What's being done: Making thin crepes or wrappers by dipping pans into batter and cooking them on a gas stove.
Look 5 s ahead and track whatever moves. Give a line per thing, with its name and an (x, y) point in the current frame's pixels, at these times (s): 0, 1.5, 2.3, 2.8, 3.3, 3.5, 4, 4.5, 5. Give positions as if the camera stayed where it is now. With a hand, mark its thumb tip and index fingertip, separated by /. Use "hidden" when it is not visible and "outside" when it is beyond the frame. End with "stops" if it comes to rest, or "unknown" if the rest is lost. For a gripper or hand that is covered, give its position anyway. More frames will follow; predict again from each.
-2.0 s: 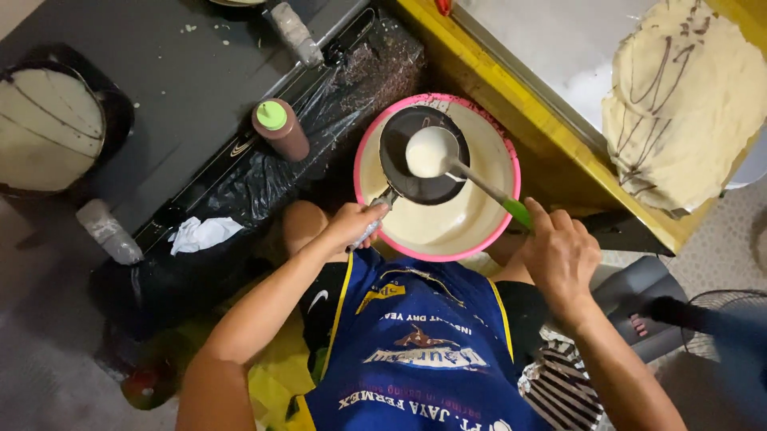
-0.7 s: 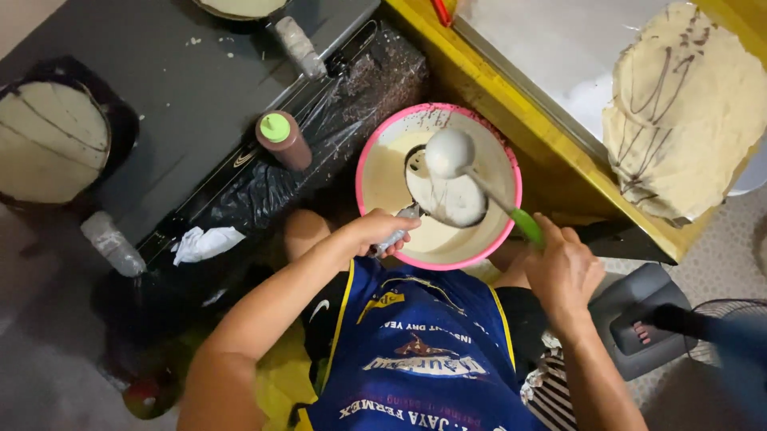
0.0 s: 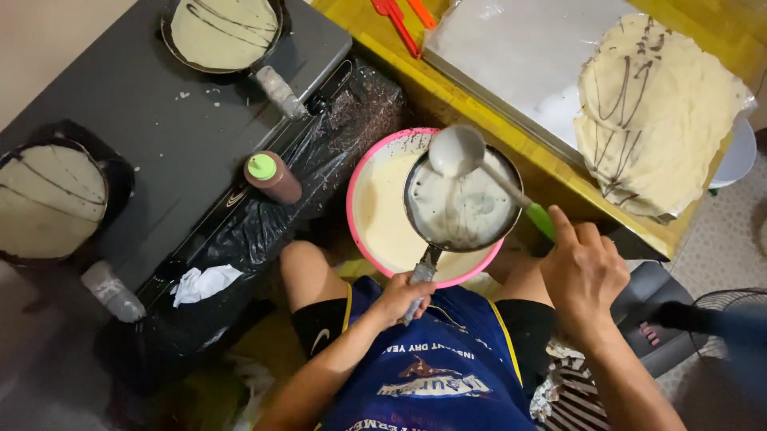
small black frying pan with wrapped handle: (463, 200) (412, 171) (419, 182) (448, 186) (409, 203) (394, 192) (426, 189) (416, 194) (349, 116)
small black frying pan with wrapped handle: (223, 28) (223, 28) (223, 28) (223, 28) (223, 28) (223, 28) (223, 28) (223, 28) outside
ladle with green handle: (494, 178) (458, 257) (456, 191) (442, 190) (482, 206) (474, 241) (459, 266) (464, 269) (469, 272)
thin crepe with chocolate stripes: (223, 29) (223, 29) (223, 29) (223, 29) (223, 29) (223, 29) (223, 29) (223, 29) outside
left hand: (436, 284)/(430, 290) (382, 266)/(373, 271) (397, 259)/(393, 270) (419, 262)/(417, 275) (383, 271)/(367, 272) (364, 270)/(344, 272) (358, 257)/(342, 245) (359, 252)/(351, 256) (352, 194)/(358, 224)
right hand: (569, 245)/(555, 209) (486, 281)/(485, 272) (504, 253)/(508, 225) (492, 245)/(491, 218) (515, 262)/(522, 239) (505, 288)/(505, 262) (481, 289)/(470, 278) (433, 217)/(435, 215) (272, 63)/(273, 72)

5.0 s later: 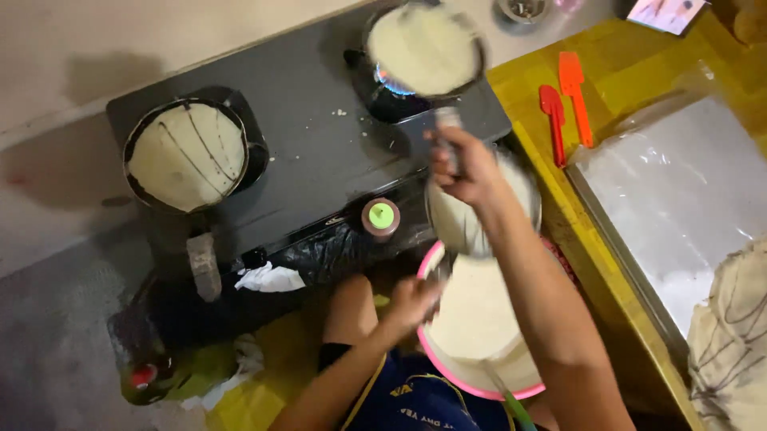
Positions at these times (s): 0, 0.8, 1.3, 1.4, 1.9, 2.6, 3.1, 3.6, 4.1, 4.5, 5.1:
small black frying pan with wrapped handle: (479, 206) (403, 103) stops
small black frying pan with wrapped handle: (425, 50) (667, 327) outside outside (548, 211) (327, 243) (511, 348) (514, 334) (253, 213) (372, 245) (491, 295)
ladle with green handle: (501, 385) (501, 385) (501, 385) (501, 385) (501, 385) (501, 385) (501, 385) (501, 385) (519, 379) (534, 375) (556, 367)
chocolate squeeze bottle with green cap: (381, 219) (381, 219) (381, 219) (381, 219) (381, 219) (433, 247) (562, 394) (593, 411) (410, 242) (395, 235) (374, 227)
thin crepe with chocolate stripes: (423, 50) (655, 321) (708, 326) (717, 327) (759, 331) stops
thin crepe with chocolate stripes: (479, 206) (401, 76) stops
left hand: (445, 277)/(436, 307) (409, 179)/(441, 188) (482, 345)/(489, 369) (481, 343)/(485, 363) (540, 370)/(526, 319) (328, 351)/(317, 360) (454, 400)/(435, 394) (456, 397)/(438, 391) (308, 335)/(303, 333) (359, 376)/(355, 373) (427, 335)/(401, 326)
right hand: (439, 133)/(434, 140) outside/(625, 414) (743, 404)/outside (760, 413)/outside (545, 334)/(510, 332) (409, 249)/(452, 215) (542, 401)/(561, 362) (565, 412)/(597, 385) (390, 258)/(424, 218) (440, 307)/(452, 291) (593, 423)/(596, 416)

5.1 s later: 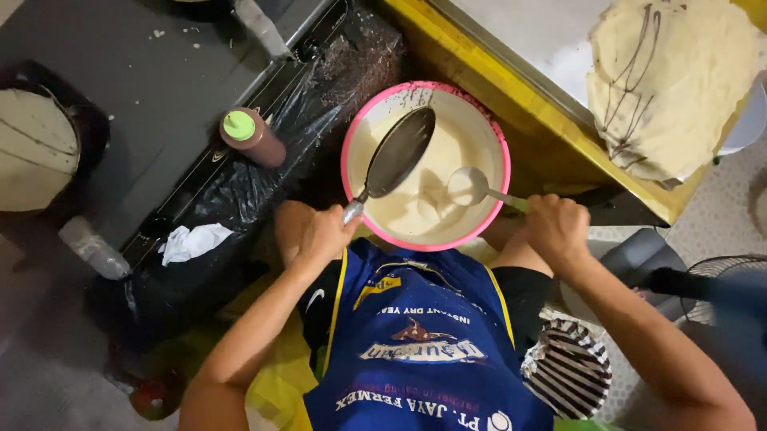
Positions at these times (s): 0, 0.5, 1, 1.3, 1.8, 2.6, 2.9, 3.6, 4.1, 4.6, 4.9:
small black frying pan with wrapped handle: (400, 152) (406, 145) (389, 136) (402, 124) (430, 173) (440, 163) (409, 164) (421, 161) (429, 157) (130, 94) (52, 145)
small black frying pan with wrapped handle: (24, 150) (24, 150) (24, 150) (24, 150) (24, 150) (24, 150) (24, 150) (24, 150) (31, 147) outside (346, 66)
ladle with green handle: (494, 195) (450, 169) (453, 123) (452, 149) (462, 162) (512, 149) (486, 202) (462, 235) (468, 238) (474, 241) (474, 241)
thin crepe with chocolate stripes: (29, 150) (29, 150) (29, 150) (29, 150) (29, 150) (29, 150) (29, 150) (29, 150) (29, 147) outside (340, 69)
left hand: (363, 219)/(339, 224) (376, 201)/(366, 218) (361, 201)/(366, 223) (397, 218)/(397, 229) (404, 212)/(388, 227) (394, 234)/(386, 241) (361, 224)/(342, 223) (352, 220)/(355, 223) (323, 206)/(324, 202) (171, 196)/(192, 205) (95, 219)/(130, 219)
right hand: (536, 221)/(538, 216) (519, 220)/(511, 192) (520, 186)/(512, 150) (532, 220)/(517, 182) (517, 214)/(514, 189) (542, 218)/(554, 192) (512, 238)/(520, 223) (451, 244)/(455, 217) (77, 228)/(101, 239) (158, 143)/(143, 144) (423, 187)/(391, 166)

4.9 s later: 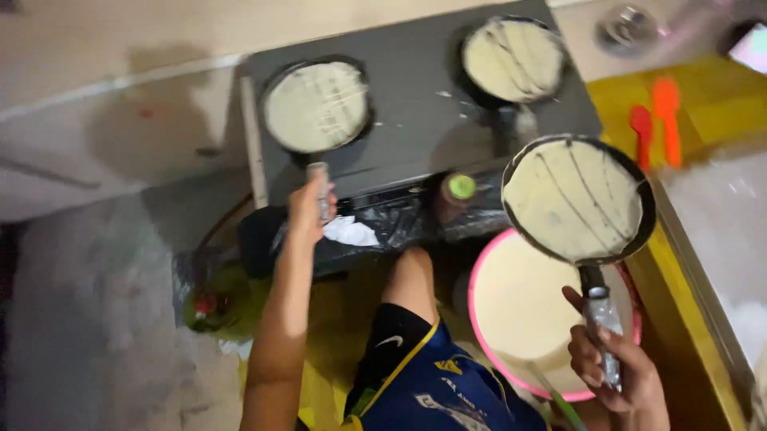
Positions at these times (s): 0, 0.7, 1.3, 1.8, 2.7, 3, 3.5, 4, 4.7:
small black frying pan with wrapped handle: (578, 200) outside (681, 201) (349, 165) (568, 329) (575, 324) (364, 165) (513, 228) (554, 279)
ladle with green handle: (551, 393) (551, 393) (551, 393) (551, 393) (551, 393) (551, 393) (538, 373) (528, 357) (602, 374)
chocolate squeeze bottle with green cap: (454, 196) (454, 196) (454, 196) (458, 193) (607, 411) (630, 429) (500, 213) (449, 196) (449, 196)
thin crepe with chocolate stripes: (573, 200) (725, 304) outside stops
left hand: (318, 173)/(331, 186) (455, 283)/(439, 263) (571, 352)/(565, 301) (359, 286)/(353, 290) (500, 372)/(487, 370) (502, 366)/(487, 367) (380, 288)/(374, 288) (453, 322)/(433, 321) (493, 307)/(470, 295)
right hand: (600, 336)/(567, 295) outside (667, 331)/(625, 325) (432, 216)/(484, 181) (580, 399)/(606, 380) (593, 405)/(624, 386) (478, 228)/(510, 198) (511, 306)/(523, 302) outside

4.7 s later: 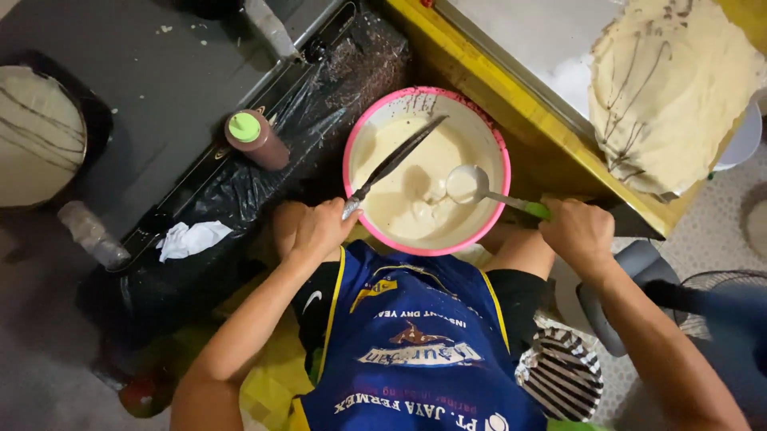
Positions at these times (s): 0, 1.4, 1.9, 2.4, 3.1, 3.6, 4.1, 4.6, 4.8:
small black frying pan with wrapped handle: (249, 5) (249, 5) (249, 5) (249, 5) (249, 5) (249, 5) (249, 5) (249, 5) outside
small black frying pan with wrapped handle: (404, 151) (431, 120) (445, 155) (459, 149) (457, 140) (420, 152) (426, 154) (390, 140) (396, 141)
ladle with green handle: (496, 198) (451, 149) (475, 147) (476, 129) (518, 172) (515, 182) (458, 234) (468, 237) (468, 237)
left hand: (362, 213)/(340, 216) (413, 202)/(414, 219) (410, 220)/(395, 231) (423, 240)/(418, 251) (411, 236)/(401, 242) (374, 223)/(356, 225) (353, 213)/(346, 211) (369, 219)/(356, 224) (379, 218)/(373, 238)
right hand: (549, 222)/(548, 217) (513, 210)/(512, 180) (509, 202)/(517, 180) (524, 191)/(525, 165) (579, 236)/(579, 211) (539, 227)/(548, 210) (477, 252)/(473, 249) (385, 113)/(389, 96) (263, 18)/(256, 35)

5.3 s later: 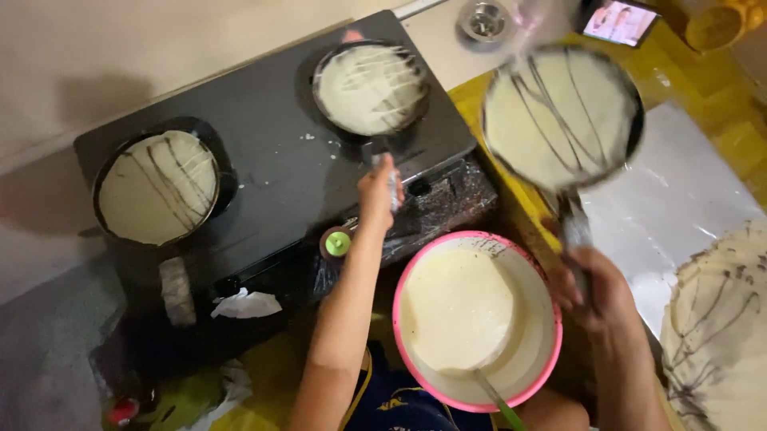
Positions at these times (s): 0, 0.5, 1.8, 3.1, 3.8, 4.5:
small black frying pan with wrapped handle: (561, 120) (683, 332) (670, 237) outside outside (300, 185)
thin crepe with chocolate stripes: (558, 120) (674, 329) (719, 319) (663, 299) (704, 323) (704, 323)
left hand: (389, 158)/(398, 176) (365, 200)/(396, 216) (507, 387)/(476, 366) (662, 266)/(662, 244) (721, 295)/(709, 270) (332, 330)/(316, 340)
right hand: (572, 252)/(542, 229) outside/(630, 410) (699, 352)/(707, 332) (691, 294)/(697, 288) (750, 353)/outside (355, 281)/(391, 220)

